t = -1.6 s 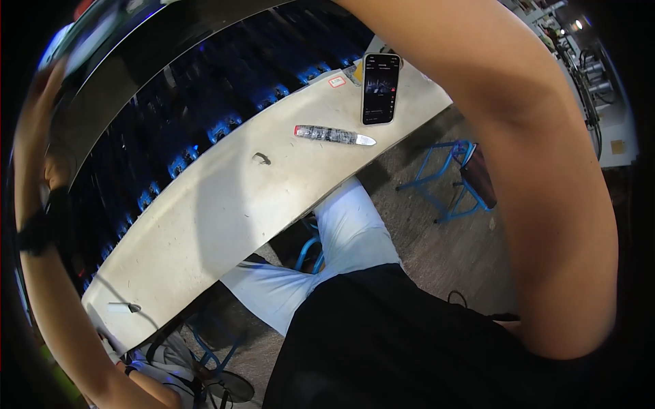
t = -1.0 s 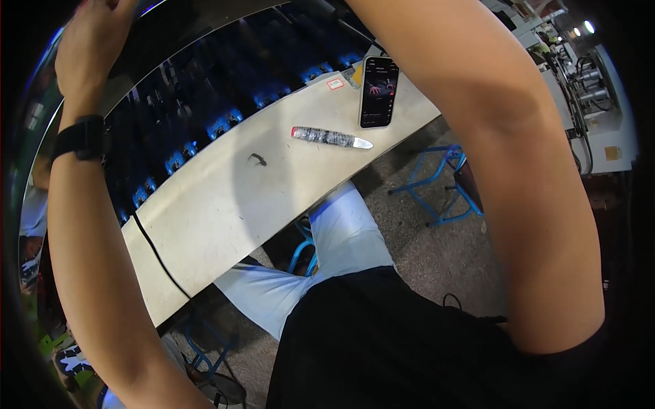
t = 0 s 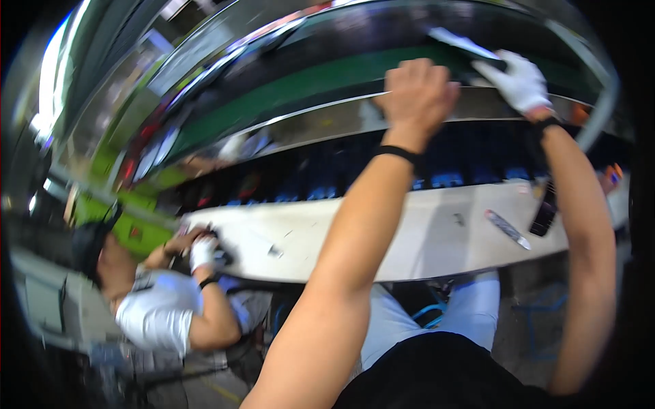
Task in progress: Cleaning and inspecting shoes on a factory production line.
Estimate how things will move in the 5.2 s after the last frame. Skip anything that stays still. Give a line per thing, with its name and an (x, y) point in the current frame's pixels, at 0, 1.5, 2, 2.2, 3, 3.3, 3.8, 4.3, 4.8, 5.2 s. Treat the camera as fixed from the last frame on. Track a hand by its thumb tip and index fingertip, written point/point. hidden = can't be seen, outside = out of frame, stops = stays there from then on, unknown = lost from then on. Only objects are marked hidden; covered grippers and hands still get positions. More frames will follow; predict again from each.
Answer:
black shoe upper with red trim on a green last: hidden (419, 242) (424, 241) (449, 211) (450, 252) (456, 251) (456, 256) (448, 258) (417, 263) (400, 273)
white and black shoe sole: (466, 47) hidden hidden hidden (510, 264) (466, 293) (458, 291) (449, 293) (415, 288) (400, 296)
left hand: (444, 91)/(431, 82) (394, 218)/(411, 212) (433, 292)/(445, 280) (457, 248)/(469, 234) (427, 277)/(417, 263) (435, 295)/(430, 282) (455, 301)/(433, 289) (440, 297)/(417, 294) (424, 310)/(401, 255) (382, 308)/(368, 272)

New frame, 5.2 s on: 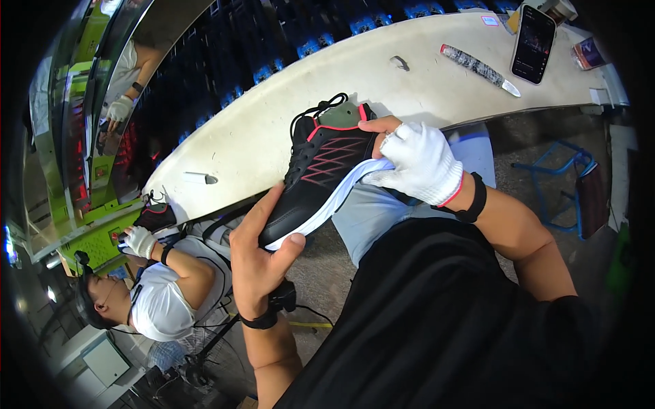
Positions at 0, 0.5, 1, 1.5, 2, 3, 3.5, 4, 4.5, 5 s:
black shoe upper with red trim on a green last: (322, 169) (315, 166) (414, 111) (422, 133) (431, 138) (302, 107) (328, 75) (460, 69) (497, 99) (450, 125)
white and black shoe sole: (333, 202) (328, 199) (414, 195) (452, 188) (448, 201) (348, 87) (373, 69) (490, 55) (522, 91) (482, 158)
left hand: (305, 232)/(275, 184) (313, 222)/(276, 186) (413, 196)/(369, 178) (459, 190)/(418, 181) (441, 211)/(406, 162) (355, 144)/(310, 47) (344, 96)/(300, 36) (432, 90)/(420, 28) (458, 126)/(457, 66) (392, 170)/(465, 84)
right hand: (375, 174)/(385, 157) (350, 181)/(356, 169) (412, 254)/(436, 161) (447, 237)/(481, 131) (440, 230)/(465, 177) (352, 172)/(311, 4) outside (481, 22)/outside (522, 77)/(517, 43) (465, 192)/(504, 108)

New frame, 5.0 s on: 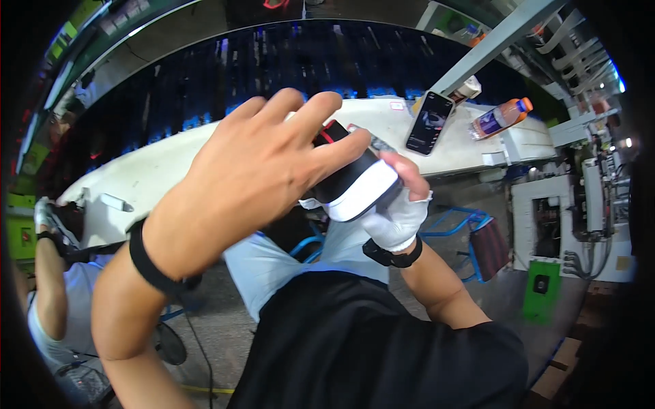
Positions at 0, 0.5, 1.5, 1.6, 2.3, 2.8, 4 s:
black shoe upper with red trim on a green last: (343, 172) (259, 196) (248, 227) (248, 227) (257, 204) (358, 208) (399, 146)
white and black shoe sole: (365, 194) (254, 247) (268, 255) (269, 254) (279, 231) (369, 270) (412, 192)
left hand: (297, 204)/(355, 141) (275, 271)/(238, 190) (250, 267)/(225, 226) (252, 268)/(226, 228) (220, 237)/(181, 193) (313, 176)/(324, 157) (258, 178)/(251, 170)
right hand: (353, 224)/(386, 161) (276, 237)/(287, 228) (275, 249)/(276, 185) (272, 248)/(275, 186) (304, 249)/(306, 171) (367, 267)/(405, 221) (459, 142)/(483, 87)

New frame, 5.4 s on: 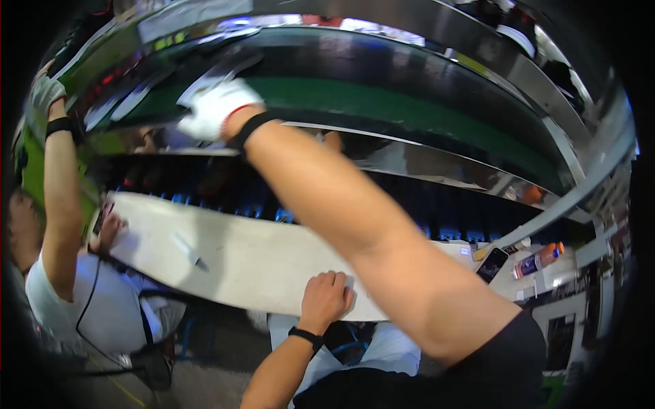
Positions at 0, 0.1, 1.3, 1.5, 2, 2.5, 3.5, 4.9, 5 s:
black shoe upper with red trim on a green last: hidden hidden hidden hidden (347, 246) (359, 268) (415, 308) (381, 317) (376, 319)
white and black shoe sole: (217, 78) (220, 74) hidden hidden hidden hidden (453, 338) (371, 349) (364, 353)
left hand: (347, 289)/(342, 282) (348, 289)/(344, 281) (253, 175)/(242, 153) (244, 179)/(234, 162) (320, 229)/(349, 216) (350, 325)/(367, 312) (403, 331)/(392, 323) (382, 368)/(368, 310) (379, 370)/(371, 308)

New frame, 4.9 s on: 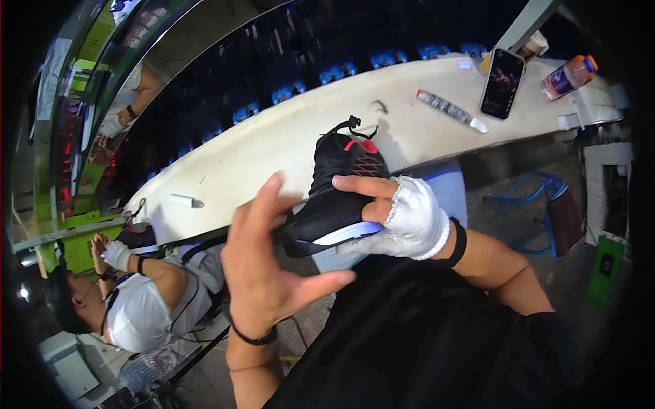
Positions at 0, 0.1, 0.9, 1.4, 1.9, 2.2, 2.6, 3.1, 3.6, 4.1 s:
black shoe upper with red trim on a green last: (338, 189) (336, 193) (318, 198) (405, 177) (402, 170) (406, 181) (403, 184) (306, 158) (296, 139) (371, 121)
white and black shoe sole: (338, 237) (333, 243) (333, 222) (420, 221) (436, 221) (425, 233) (417, 227) (351, 140) (345, 131) (403, 97)
left hand: (350, 265)/(288, 191) (356, 264)/(305, 183) (323, 234)/(279, 208) (401, 228)/(378, 202) (416, 228)/(399, 223) (405, 230)/(392, 192) (335, 200)/(335, 169) (319, 194)/(290, 128) (308, 165)/(272, 103) (364, 144)/(332, 89)
right hand: (355, 244)/(386, 220) (361, 242)/(375, 219) (349, 216)/(354, 205) (420, 259)/(441, 168) (424, 250)/(449, 174) (422, 254)/(441, 208) (476, 240)/(473, 186) (369, 214)/(342, 76) (401, 60)/(360, 36) (415, 53)/(353, 31)

